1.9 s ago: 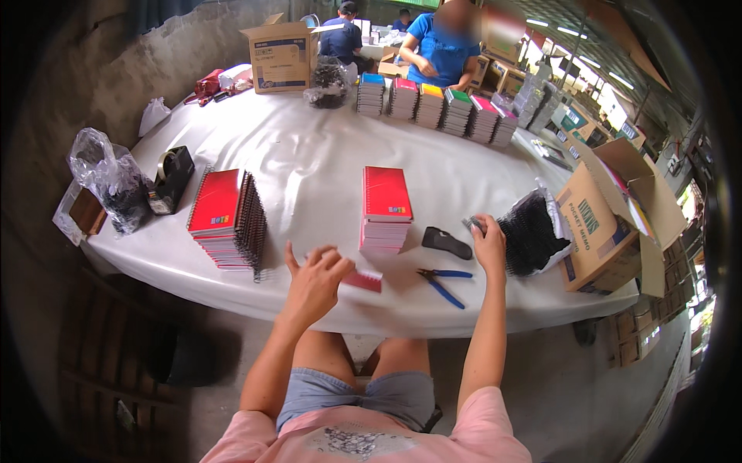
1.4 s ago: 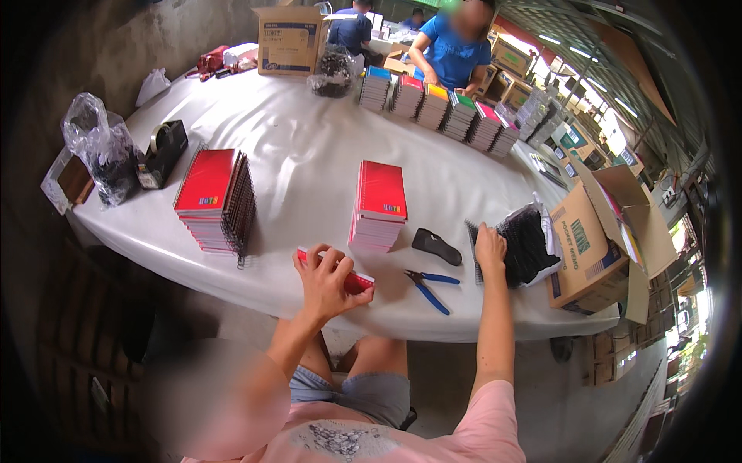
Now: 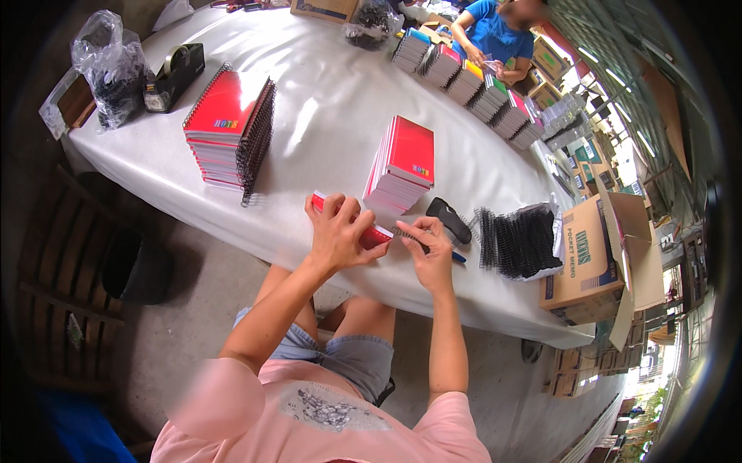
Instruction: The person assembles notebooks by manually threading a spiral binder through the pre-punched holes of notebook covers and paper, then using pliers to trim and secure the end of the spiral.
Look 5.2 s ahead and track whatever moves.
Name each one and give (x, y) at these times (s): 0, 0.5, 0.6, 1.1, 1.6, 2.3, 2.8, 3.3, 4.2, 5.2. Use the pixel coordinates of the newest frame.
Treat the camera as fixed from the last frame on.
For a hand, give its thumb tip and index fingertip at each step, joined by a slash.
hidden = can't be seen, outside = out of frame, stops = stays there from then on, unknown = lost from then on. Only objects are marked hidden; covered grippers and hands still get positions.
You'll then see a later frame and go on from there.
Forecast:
black spiral coil: (415, 241) (415, 259) (407, 240) (405, 245) (390, 264) (391, 262) (401, 246) (408, 265) (395, 266) (397, 261)
black rubber pad: (450, 220) (450, 220) (450, 220) (435, 211) (469, 197) (393, 222) (386, 220) (386, 220) (383, 242) (406, 225)
left hand: (383, 242)/(364, 225) (385, 236)/(367, 215) (384, 234)/(368, 214) (368, 230)/(354, 213) (369, 248)/(351, 224) (374, 241)/(353, 223) (374, 238)/(355, 221) (372, 245)/(353, 223) (373, 251)/(351, 224) (365, 245)/(350, 214)
right hand: (404, 241)/(401, 223) (400, 236)/(400, 210) (394, 237)/(397, 212) (432, 213)/(427, 201) (467, 213)/(467, 200) (403, 238)/(404, 217) (384, 240)/(394, 232) (400, 231)/(392, 229) (399, 249)/(393, 232) (402, 238)/(403, 215)

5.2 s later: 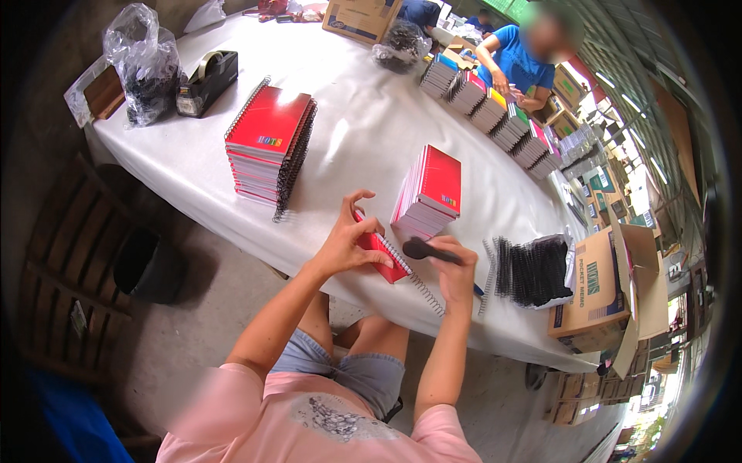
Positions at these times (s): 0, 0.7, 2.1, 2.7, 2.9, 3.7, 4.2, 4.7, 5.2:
red notebook: (381, 249) (381, 251) (378, 242) (379, 239) (392, 233) (386, 220) (382, 228) (345, 178) (302, 94)
black spiral coil: (420, 285) (404, 270) (386, 229) (390, 228) (399, 228) (401, 225) (389, 210) (353, 144) (339, 103)
black rubber pad: (431, 251) (400, 243) (460, 233) (465, 238) stops
blue-handled pliers: (477, 289) (477, 289) (477, 289) (467, 267) (501, 258) (387, 290) (429, 295) (443, 280) (443, 280)
left hand: (390, 268)/(378, 237) (390, 265)/(366, 208) (364, 220)/(353, 201) (358, 230)/(351, 215) (374, 237)/(368, 223) (375, 248)/(376, 233) (341, 210)/(336, 192) (268, 183)/(266, 156) (209, 100)/(217, 89)
right hand: (426, 263)/(429, 241) (411, 257)/(408, 238) (475, 249)/(471, 231) (457, 275)/(468, 257) (483, 261)/(497, 243) (387, 294)/(384, 267) (419, 299)/(425, 277) (397, 194)/(435, 157) (317, 74)/(342, 43)

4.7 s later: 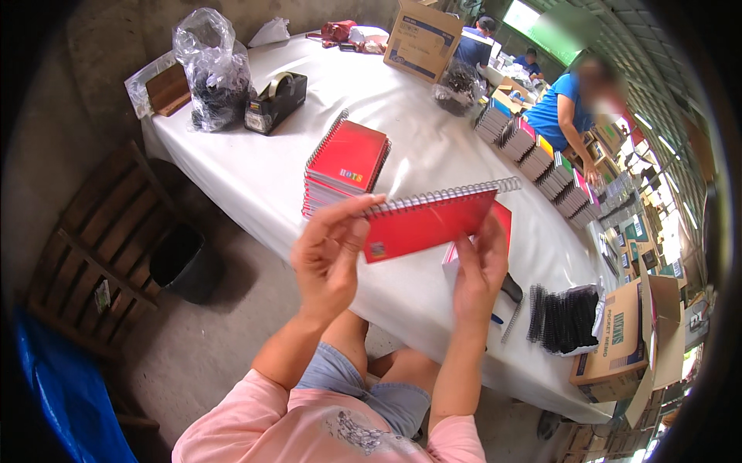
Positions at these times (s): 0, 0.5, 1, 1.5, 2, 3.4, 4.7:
red notebook: (427, 223) (387, 137) (354, 158) (352, 156) (351, 157) (348, 151) (348, 151)
red notebook: (502, 220) (502, 220) (502, 220) (502, 220) (502, 220) (461, 261) (423, 272)
black spiral coil: (441, 196) (421, 151) (377, 181) (376, 176) (375, 177) (326, 136) (326, 136)
black spiral coil: (512, 317) (512, 317) (512, 317) (512, 317) (512, 317) (512, 317) (475, 308)
left hand: (359, 218)/(359, 192) (297, 125)/(301, 114) (319, 153)/(322, 140) (311, 147)/(321, 139) (317, 148)/(321, 140) (447, 235)/(454, 240) (450, 296)/(439, 275)
right hand: (462, 240)/(496, 209) (399, 118)/(421, 90) (371, 139)/(389, 135) (396, 122)/(377, 123) (387, 134)/(371, 132) (462, 290)/(515, 264) (465, 301)/(465, 288)

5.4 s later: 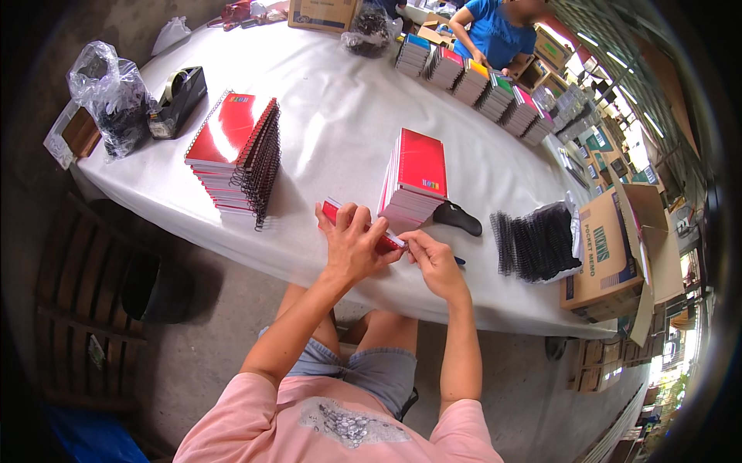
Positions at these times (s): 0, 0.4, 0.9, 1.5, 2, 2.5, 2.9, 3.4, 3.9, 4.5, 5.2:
red notebook: (364, 228) (364, 228) (363, 228) (374, 238) stops
black spiral coil: (414, 251) (414, 251) (410, 249) (417, 255) (415, 285) (413, 285) (423, 289) (426, 288) (420, 273) (413, 264) (398, 257)
black rubber pad: (457, 218) (457, 218) (457, 218) (457, 218) (458, 214) (434, 260) (429, 258) (429, 259) (422, 239) (417, 236) (404, 217)
left hand: (398, 248)/(381, 227) (401, 247)/(383, 222) (399, 244)/(377, 221) (398, 254)/(374, 226) (397, 267)/(372, 237) (396, 265)/(369, 235) (395, 265)/(368, 234) (392, 266)/(368, 235) (389, 260)/(365, 231) (383, 256)/(360, 220) (379, 253)/(343, 200)
right hand: (408, 244)/(399, 237) (405, 245)/(406, 233) (397, 244)/(402, 237) (414, 245)/(406, 245) (470, 227)/(467, 211) (419, 267)/(416, 253) (419, 264)/(416, 253) (418, 263)/(416, 243) (413, 249)/(408, 232) (407, 248)/(401, 230) (392, 232)/(385, 213)

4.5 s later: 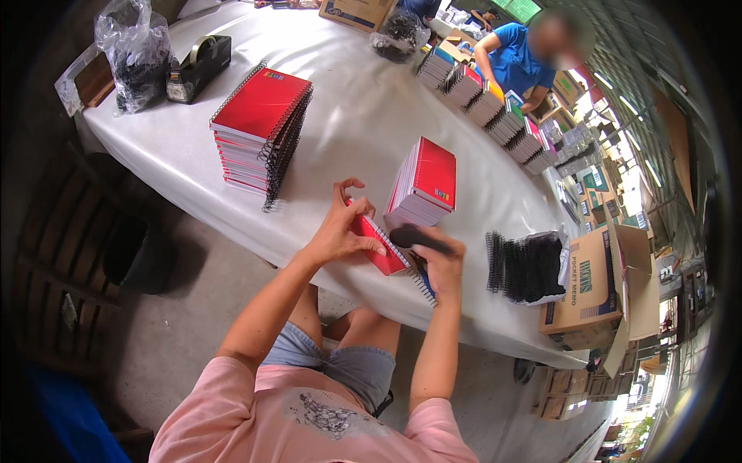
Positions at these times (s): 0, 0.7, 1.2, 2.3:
red notebook: (378, 240) (374, 240) (373, 239) (383, 217)
black spiral coil: (409, 266) (398, 257) (384, 245) (390, 215)
black rubber pad: (420, 240) (412, 219) (372, 215) (465, 244)
blue-handled pliers: (424, 278) (424, 278) (424, 278) (435, 267)
left hand: (384, 255)/(366, 216) (380, 251)/(352, 194) (378, 256)/(352, 195) (365, 228)/(364, 214)
right hand: (408, 250)/(405, 232) (398, 232)/(394, 212) (380, 234)/(372, 218) (420, 276)/(428, 254)

